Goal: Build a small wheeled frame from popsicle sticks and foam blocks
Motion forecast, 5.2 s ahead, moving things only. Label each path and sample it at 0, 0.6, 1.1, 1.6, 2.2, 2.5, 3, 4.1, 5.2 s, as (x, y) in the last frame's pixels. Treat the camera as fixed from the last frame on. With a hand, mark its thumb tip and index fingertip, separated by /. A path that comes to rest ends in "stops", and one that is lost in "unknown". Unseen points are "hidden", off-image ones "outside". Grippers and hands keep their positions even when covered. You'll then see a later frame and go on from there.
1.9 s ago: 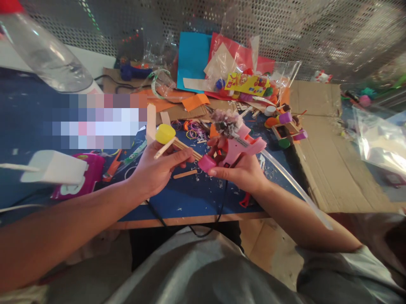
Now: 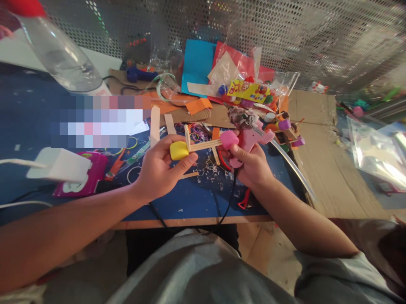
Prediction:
wooden stick frame with yellow foam block: (189, 148) (183, 157) (183, 159) (183, 158) (212, 159) (213, 157) (221, 166) (226, 159) (209, 168)
pink foam block: (229, 139) (227, 150) (227, 153) (226, 151) (217, 135) (216, 137) (211, 144) (212, 145) (214, 142)
pink hot glue gun: (251, 138) (252, 145) (255, 146) (253, 145) (242, 138) stops
left hand: (205, 158)/(189, 148) (200, 160)/(193, 155) (200, 162)/(194, 160) (199, 163)/(191, 158) (205, 179)/(210, 158) (208, 183)/(208, 158) (214, 197)/(197, 167) (216, 188)/(196, 172) (208, 188)/(204, 153)
right hand: (228, 144)/(230, 136) (219, 159)/(223, 136) (222, 162)/(220, 147) (220, 159)/(219, 152) (222, 142)/(221, 149) (218, 143)/(218, 145) (207, 153)/(213, 144) (209, 152)/(216, 146) (209, 153)/(217, 138)

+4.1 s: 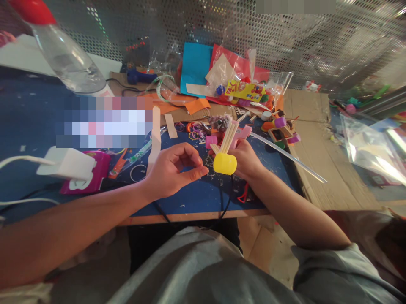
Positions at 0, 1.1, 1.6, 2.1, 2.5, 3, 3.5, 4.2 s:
wooden stick frame with yellow foam block: (225, 155) (209, 164) (199, 183) (198, 193) stops
pink foam block: (211, 142) (213, 139) (207, 149) (209, 156) stops
pink hot glue gun: (239, 133) (239, 134) (235, 144) (230, 143) (228, 144) stops
left hand: (217, 181)/(197, 166) (209, 182)/(204, 150) (215, 161)/(210, 171) (218, 182)/(206, 182) (221, 186)/(205, 182) (221, 185)/(206, 182) (221, 183)/(206, 183) (217, 180)/(207, 186)
right hand: (209, 148)/(215, 143) (208, 149)/(216, 135) (203, 162)/(210, 143) (206, 162)/(206, 151) (204, 157)/(205, 154) (203, 154)/(204, 154) (204, 155)/(207, 156) (205, 152)/(207, 157)

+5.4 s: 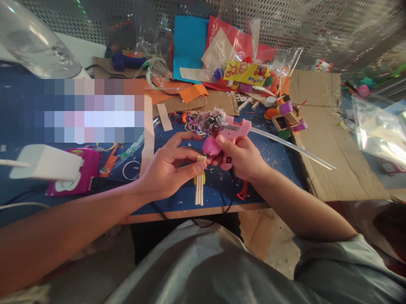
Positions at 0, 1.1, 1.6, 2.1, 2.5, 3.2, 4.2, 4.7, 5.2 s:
wooden stick frame with yellow foam block: (200, 180) (200, 186) (202, 188) (193, 209) (192, 210) (194, 196) (189, 168) stops
pink foam block: (211, 147) (204, 154) (205, 158) (213, 175) (214, 186) (213, 170) (209, 137) (201, 140) (182, 130)
pink hot glue gun: (230, 134) (235, 143) (233, 141) (246, 149) (243, 160) (245, 147) (230, 133) (227, 132) (249, 117)
left hand: (208, 167)/(209, 166) (208, 171)/(211, 170) (214, 175)/(215, 174) (214, 185)/(210, 199) (212, 190)/(206, 204) (208, 178)/(201, 190) (190, 153)/(190, 139) (197, 134)/(194, 141) (196, 131)/(186, 129)
right hand: (214, 135)/(207, 149) (202, 152)/(203, 151) (200, 154)/(206, 156) (221, 186)/(217, 165) (219, 198)/(214, 192) (214, 186)/(220, 167) (207, 145)/(213, 146) (199, 148)/(213, 149) (227, 123)/(227, 120)

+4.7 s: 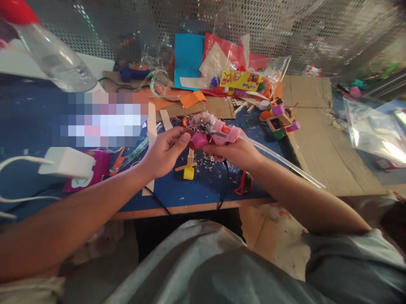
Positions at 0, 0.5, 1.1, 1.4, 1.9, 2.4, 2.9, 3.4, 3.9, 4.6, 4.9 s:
pink foam block: (199, 140) (182, 132) (180, 127) (181, 126) (181, 127) (185, 130) (184, 130) (186, 133) stops
pink hot glue gun: (223, 133) (240, 118) (263, 134) (249, 134) stops
red and black utility knife: (243, 182) (243, 182) (243, 182) (243, 182) (246, 176) (276, 163) (213, 130) (192, 117) (197, 120) (201, 124) (204, 126)
left hand: (195, 134)/(193, 142) (194, 131)/(185, 131) (189, 129)/(178, 126) (187, 127)/(180, 122) (187, 128)/(179, 124) (194, 136)/(181, 125) (194, 139)/(185, 126) (195, 144)/(181, 128) (197, 152)/(182, 127) (197, 146)/(184, 130) (198, 148)/(185, 132)
right hand: (198, 148)/(210, 148) (221, 124)/(222, 122) (261, 140)/(259, 135) (246, 144)/(245, 137) (247, 169)/(242, 168) (260, 164)/(258, 157) (216, 151)/(207, 114) (212, 155)/(202, 124) (213, 156)/(200, 125) (212, 156)/(198, 128) (212, 157)/(197, 128)

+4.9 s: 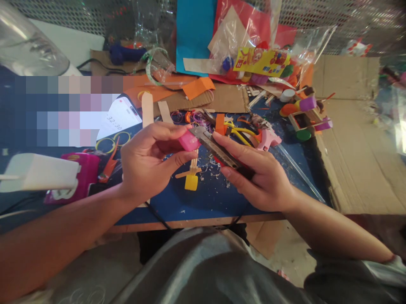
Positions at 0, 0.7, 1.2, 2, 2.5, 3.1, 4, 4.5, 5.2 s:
left hand: (204, 160)/(188, 139) (198, 151)/(178, 131) (193, 149)/(181, 135) (191, 151)/(178, 140) (186, 147)/(177, 136) (186, 147)/(177, 137) (190, 150)/(178, 143) (191, 145)/(179, 139) (186, 146)/(179, 135)

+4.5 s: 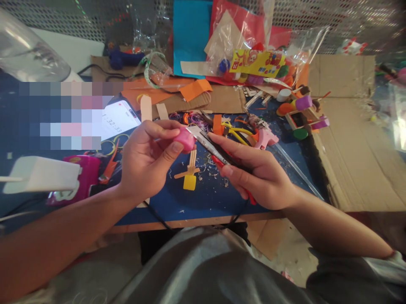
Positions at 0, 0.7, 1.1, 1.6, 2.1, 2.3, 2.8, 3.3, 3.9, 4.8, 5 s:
pink foam block: (184, 139) (185, 140) (189, 139) (199, 155) (205, 167) (206, 169) (207, 169) (207, 174) stops
red and black utility knife: (216, 150) (218, 151) (208, 174) (248, 146) (233, 153) (235, 154) (237, 160) (245, 162) (251, 164) (249, 161) (251, 160)
left hand: (187, 146)/(175, 140) (182, 146)/(175, 136) (188, 151)/(177, 140) (202, 165)/(196, 153) (208, 173)/(205, 167) (208, 172)/(204, 169) (210, 175)/(204, 170) (210, 179)/(208, 178) (212, 184)/(205, 180) (213, 182)/(208, 182) (210, 180)/(206, 181)
right hand: (219, 169)/(204, 136) (219, 168)/(204, 134) (218, 186)/(193, 151) (208, 182)/(215, 159) (201, 187)/(218, 172) (202, 189)/(217, 175) (203, 192)/(220, 182) (204, 192)/(219, 181) (205, 195)/(217, 177) (205, 194)/(220, 181) (206, 193)/(216, 174)

